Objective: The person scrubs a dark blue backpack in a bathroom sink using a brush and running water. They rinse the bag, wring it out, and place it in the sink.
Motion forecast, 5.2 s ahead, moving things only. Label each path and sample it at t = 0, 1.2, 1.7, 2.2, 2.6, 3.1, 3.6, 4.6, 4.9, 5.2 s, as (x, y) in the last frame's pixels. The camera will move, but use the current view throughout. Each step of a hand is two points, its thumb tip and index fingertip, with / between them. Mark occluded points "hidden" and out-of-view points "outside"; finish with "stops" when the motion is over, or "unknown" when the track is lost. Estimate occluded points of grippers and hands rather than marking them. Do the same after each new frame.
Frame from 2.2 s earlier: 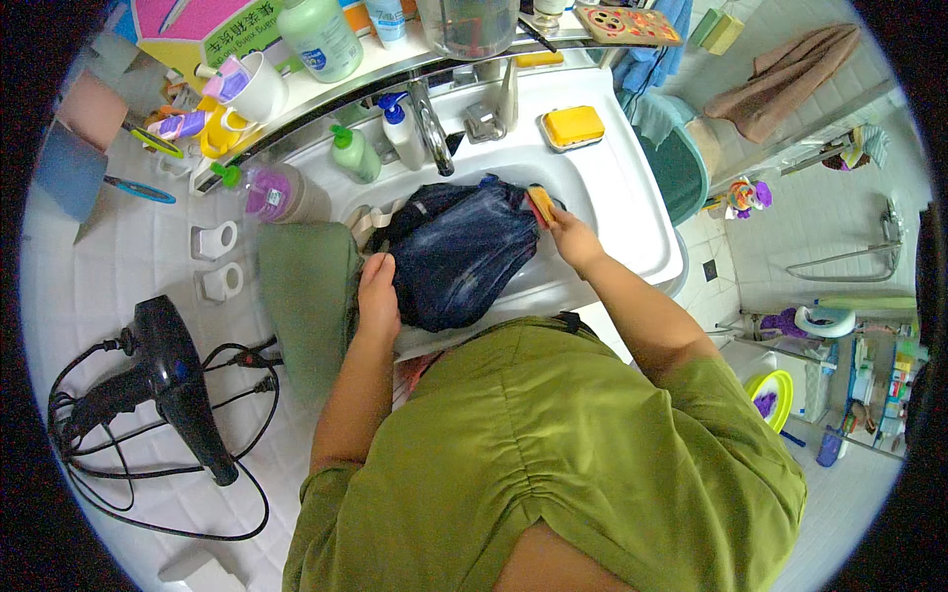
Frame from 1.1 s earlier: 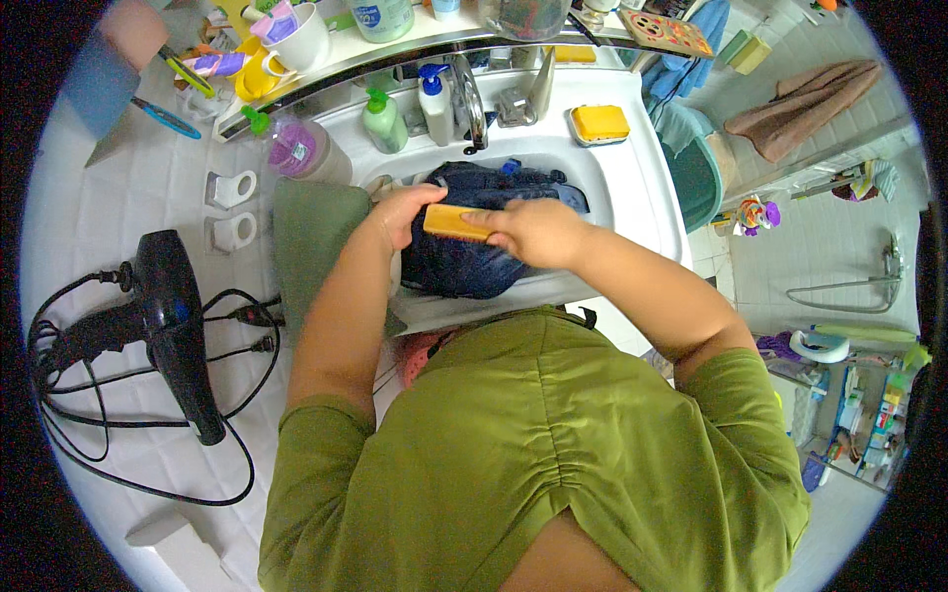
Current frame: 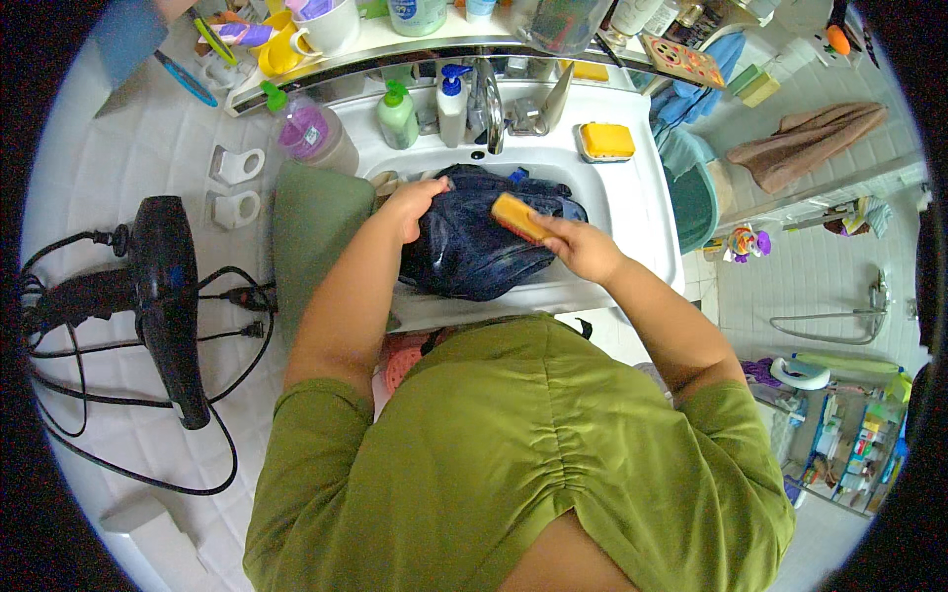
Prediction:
wooden scrub brush with red bristles: (524, 221) (525, 200) (522, 241) (537, 235) (539, 247) (497, 232) (489, 230) (483, 233) (491, 234) (498, 229)
left hand: (447, 179)/(452, 191) (409, 226)/(398, 224) (412, 208)/(401, 209) (423, 192)/(412, 197) (430, 182)/(419, 185) (437, 196)/(427, 201) (433, 200)/(423, 202) stops
right hand: (543, 243)/(530, 218) (535, 221)/(533, 199) (533, 260)/(528, 243) (544, 249)/(541, 234) (545, 259)/(544, 246) (496, 262)/(503, 239) (488, 266)/(500, 243) (489, 270)/(499, 248) (500, 268)/(505, 246) (502, 268)/(504, 249)

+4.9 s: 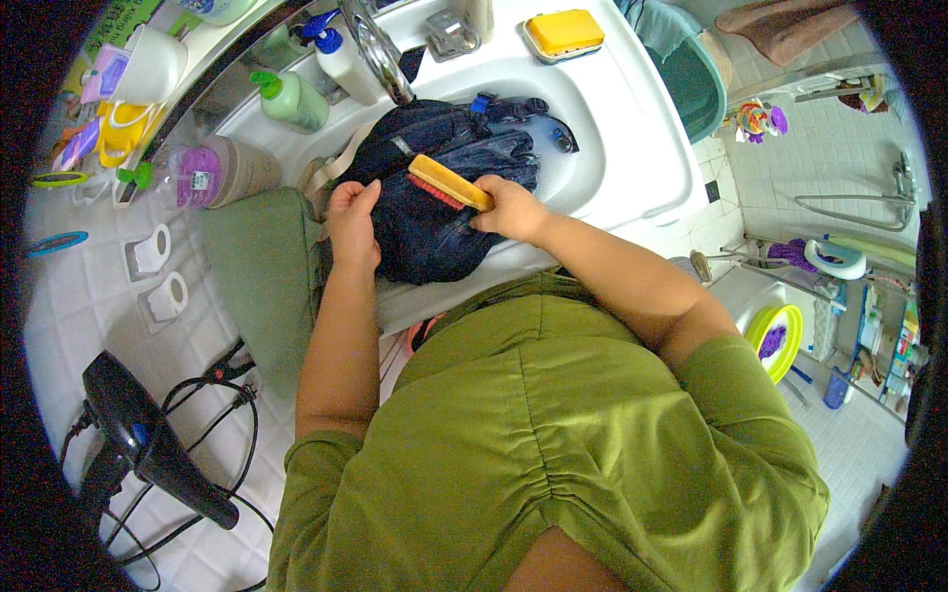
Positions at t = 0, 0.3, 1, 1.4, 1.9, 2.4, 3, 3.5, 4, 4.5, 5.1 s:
dark blue backpack: (438, 195) (438, 197) (437, 198) (428, 174) (442, 164) stops
wooden scrub brush with red bristles: (453, 186) (460, 178) (455, 180) (473, 151) (483, 128) (471, 132) stops
left hand: (374, 182)/(365, 188) (373, 183)/(364, 190) (400, 216)/(383, 215) (458, 213)/(449, 199) (467, 200)/(476, 186) (465, 209)/(478, 191) (465, 211)/(479, 191) (465, 216)/(479, 193) (466, 219)/(482, 195) stops
right hand: (476, 223)/(475, 195) (479, 223)/(474, 199) (483, 206)/(475, 178) (494, 190)/(490, 162) (482, 187)/(493, 158) (481, 190)/(482, 165) (482, 189)/(485, 170) stops

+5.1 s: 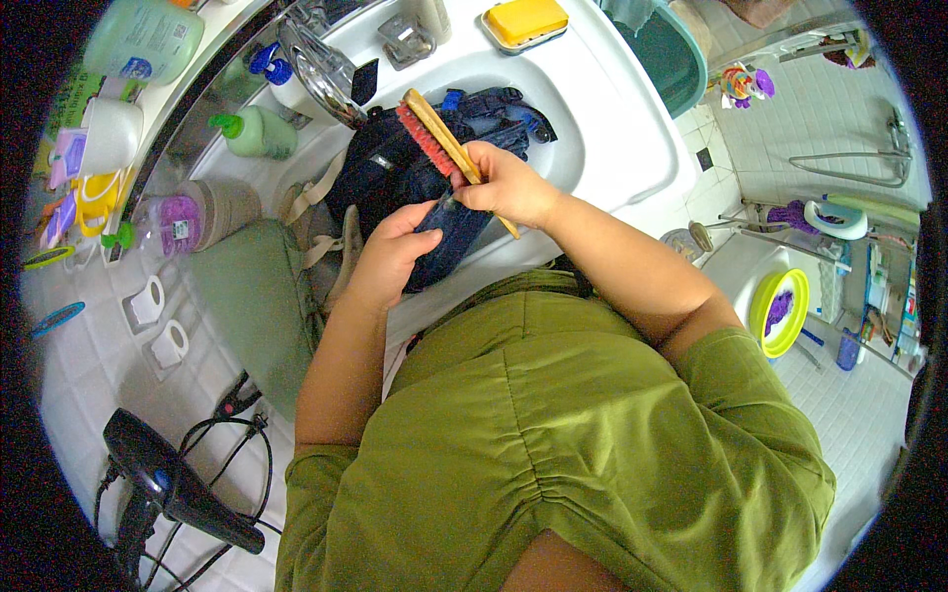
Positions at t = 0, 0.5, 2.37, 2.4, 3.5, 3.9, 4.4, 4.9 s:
wooden scrub brush with red bristles: (438, 139) (438, 141) (435, 157) (435, 157) (433, 162) (432, 160) (444, 152) (445, 153)

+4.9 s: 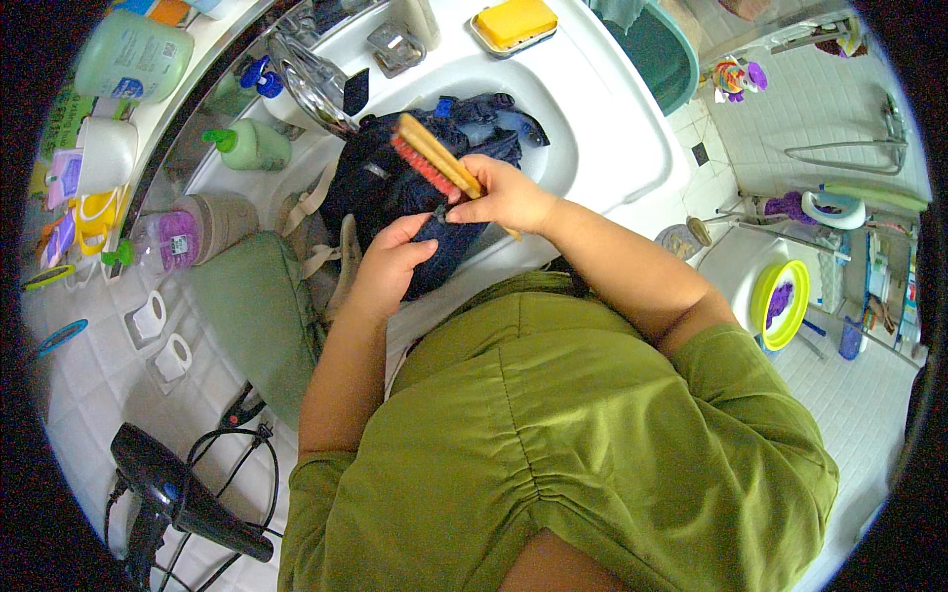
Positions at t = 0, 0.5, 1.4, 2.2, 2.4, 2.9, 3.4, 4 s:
dark blue backpack: (410, 192) (416, 183) (422, 183) (411, 183) (394, 185) (402, 168) (403, 166) (401, 183)
wooden scrub brush with red bristles: (438, 160) (470, 126) (513, 101) (485, 130) (438, 179) (429, 205) (432, 204) (452, 170)
left hand: (435, 246)/(448, 218) (435, 241)/(448, 214) (433, 239)/(444, 212) (421, 231)/(430, 211) (408, 213)/(415, 198) (399, 212)/(401, 198) (399, 209)/(404, 192) (428, 243)/(430, 230)
right hand: (455, 217)/(452, 193) (467, 194)/(470, 169) (520, 142)/(521, 131) (515, 150)/(510, 126) (471, 203)/(457, 163) (460, 217)/(446, 180) (463, 211)/(454, 181) (473, 187)/(470, 183)

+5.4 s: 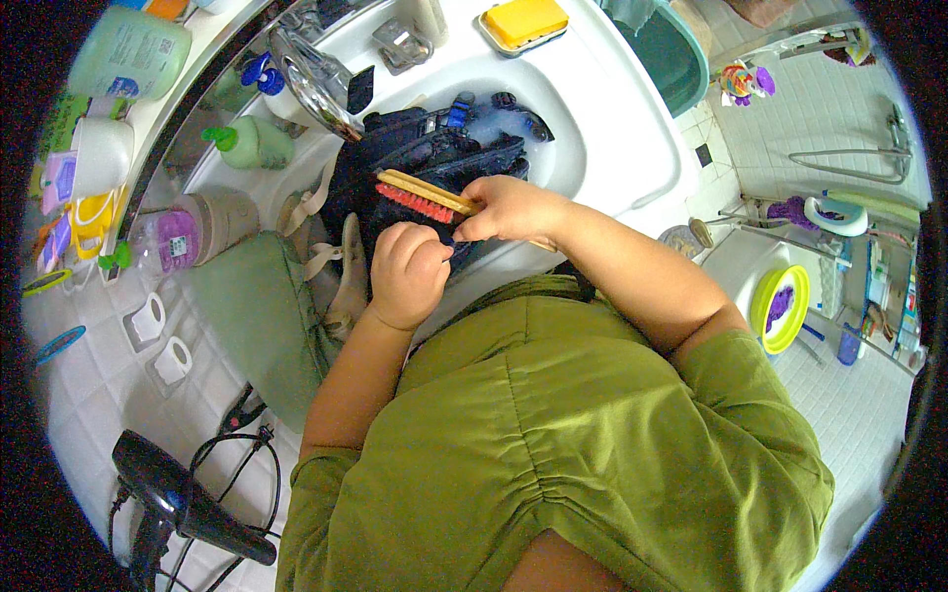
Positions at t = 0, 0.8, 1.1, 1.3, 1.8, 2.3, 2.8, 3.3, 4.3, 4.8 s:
dark blue backpack: (415, 166) (418, 168) (419, 166) (419, 165) (418, 169) (410, 187) (406, 185) (407, 183) (392, 181) (390, 181)
wooden scrub brush with red bristles: (425, 197) (422, 199) (423, 197) (425, 197) (419, 202) (455, 176) (459, 173) (463, 168) (450, 171) (449, 170)
left hand: (444, 257)/(446, 252) (442, 259)/(445, 253) (443, 258)/(444, 253) (443, 257)/(444, 252) (443, 257)/(445, 251) (442, 257)/(448, 243) (445, 253)/(440, 240) (445, 247)/(447, 228) (448, 237)/(451, 221) (448, 236)/(451, 219)
right hand: (459, 239)/(463, 226) (465, 242)/(463, 234) (461, 240)/(461, 230) (463, 240)/(464, 231) (462, 243)/(458, 234) (485, 224)/(475, 211) (479, 225)/(480, 191) stops

